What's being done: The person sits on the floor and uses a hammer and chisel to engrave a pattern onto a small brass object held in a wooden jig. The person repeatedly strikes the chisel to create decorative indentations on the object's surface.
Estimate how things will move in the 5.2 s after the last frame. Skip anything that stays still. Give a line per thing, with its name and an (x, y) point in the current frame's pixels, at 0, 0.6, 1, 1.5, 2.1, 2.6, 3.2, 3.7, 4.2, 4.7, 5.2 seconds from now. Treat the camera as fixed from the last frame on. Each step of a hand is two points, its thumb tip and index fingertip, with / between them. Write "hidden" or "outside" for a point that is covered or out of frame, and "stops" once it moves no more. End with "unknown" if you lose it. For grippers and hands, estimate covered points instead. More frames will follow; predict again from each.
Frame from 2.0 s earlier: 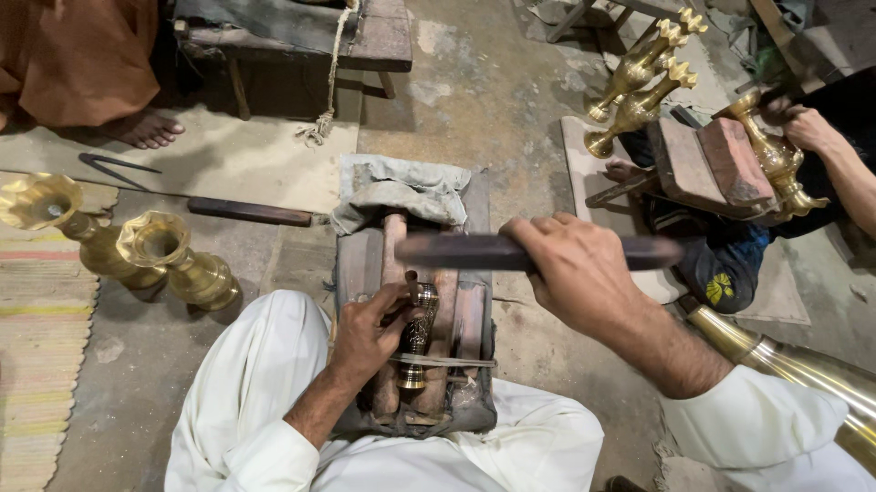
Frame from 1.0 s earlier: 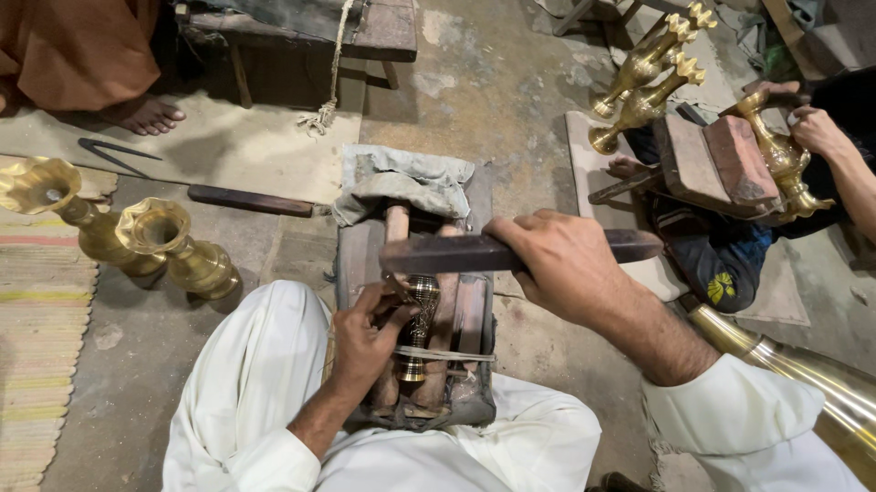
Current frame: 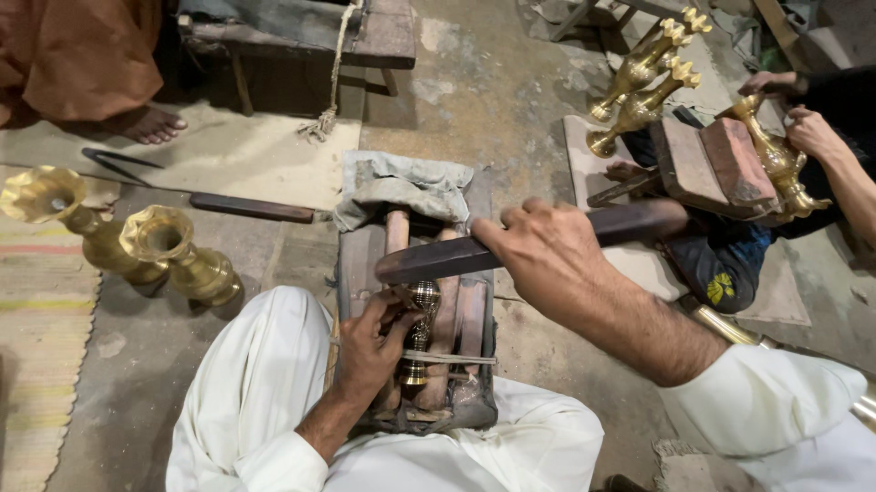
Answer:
dark wooden striking stick: (528, 242) (518, 241) (512, 239) (517, 231) (522, 243) (525, 397) (504, 422) (501, 413) (497, 393) (496, 390) (499, 413)
small metal chisel: (405, 298) (405, 294) (407, 294) (398, 293) (365, 293) hidden hidden hidden hidden hidden (383, 301)
left hand: (412, 314)/(405, 297) (413, 316)/(407, 292) (415, 316)/(407, 297) (407, 310)/(402, 293) (387, 307)/(376, 293) (473, 438)/(479, 409) outside/(624, 490) outside/(653, 479) outside/(635, 478) (583, 478)/(622, 459) (374, 324)/(385, 303)
right hand: (522, 243)/(499, 229) (519, 243)/(498, 228) (527, 251)/(503, 230) (499, 235)/(482, 223) (524, 260)/(502, 232) (501, 386)/(503, 376) (482, 406)/(480, 406) (476, 406)/(475, 405) (475, 405)/(474, 400) (475, 401)/(472, 398) (480, 407)/(476, 404)

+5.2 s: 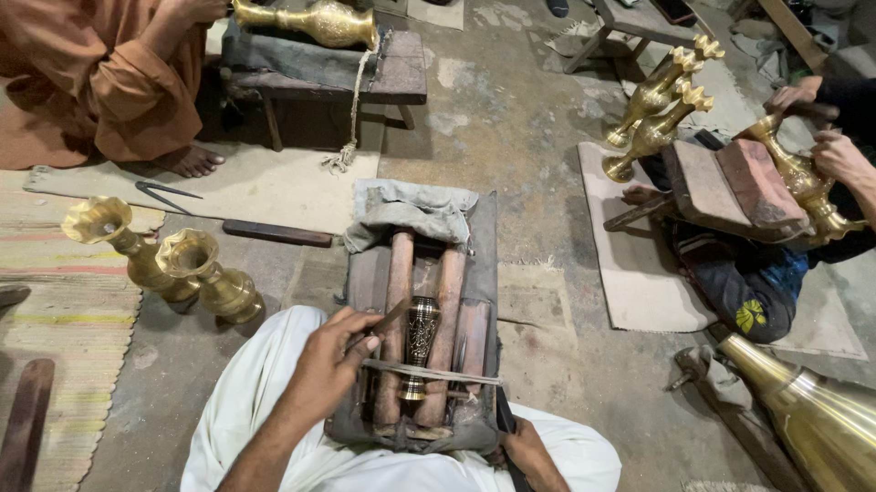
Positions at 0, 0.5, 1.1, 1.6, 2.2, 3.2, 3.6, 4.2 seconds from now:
dark wooden striking stick: (511, 440) (519, 428) (450, 294) (422, 288) (523, 354) (560, 366) stops
small metal chisel: (387, 318) (385, 308) (384, 318) (380, 317) (457, 328) stops
left hand: (378, 340)/(389, 321) (399, 332)/(393, 305) (397, 346)/(394, 318) (391, 348)/(391, 318) (439, 343)/(454, 321) stops
right hand: (491, 432)/(487, 430) (504, 425)/(501, 417) (433, 316)/(445, 296) (410, 313)/(434, 297) (507, 376)/(518, 353) (560, 378)/(562, 339) stops

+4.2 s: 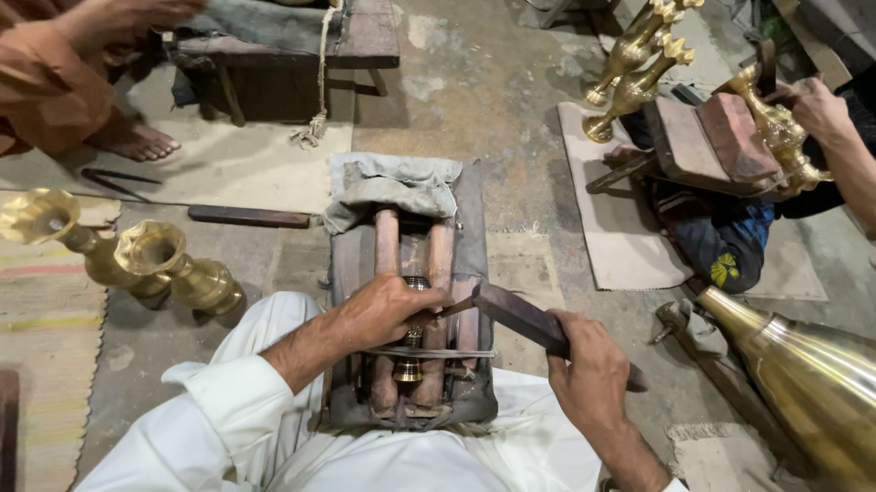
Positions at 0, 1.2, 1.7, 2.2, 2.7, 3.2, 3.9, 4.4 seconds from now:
dark wooden striking stick: (554, 335) (510, 328) (540, 288) (538, 282) (546, 282) (548, 282) (545, 280) (525, 273)
small metal chisel: (453, 307) (427, 293) (429, 296) (429, 296) (430, 294) (430, 293) (433, 296) (420, 291)
left hand: (431, 321)/(449, 302) (426, 316)/(427, 286) (422, 311)/(429, 285) (424, 313)/(427, 290) (417, 313)/(425, 283) (423, 311)/(429, 283) (421, 314)/(430, 287) (420, 310)/(414, 282)
right hand: (555, 348)/(556, 313) (506, 353)/(517, 327) (545, 298)/(532, 262) (541, 298)/(538, 264) (553, 298)/(535, 256) (551, 293)/(540, 260) (556, 295)/(541, 264) (521, 289)/(524, 260)

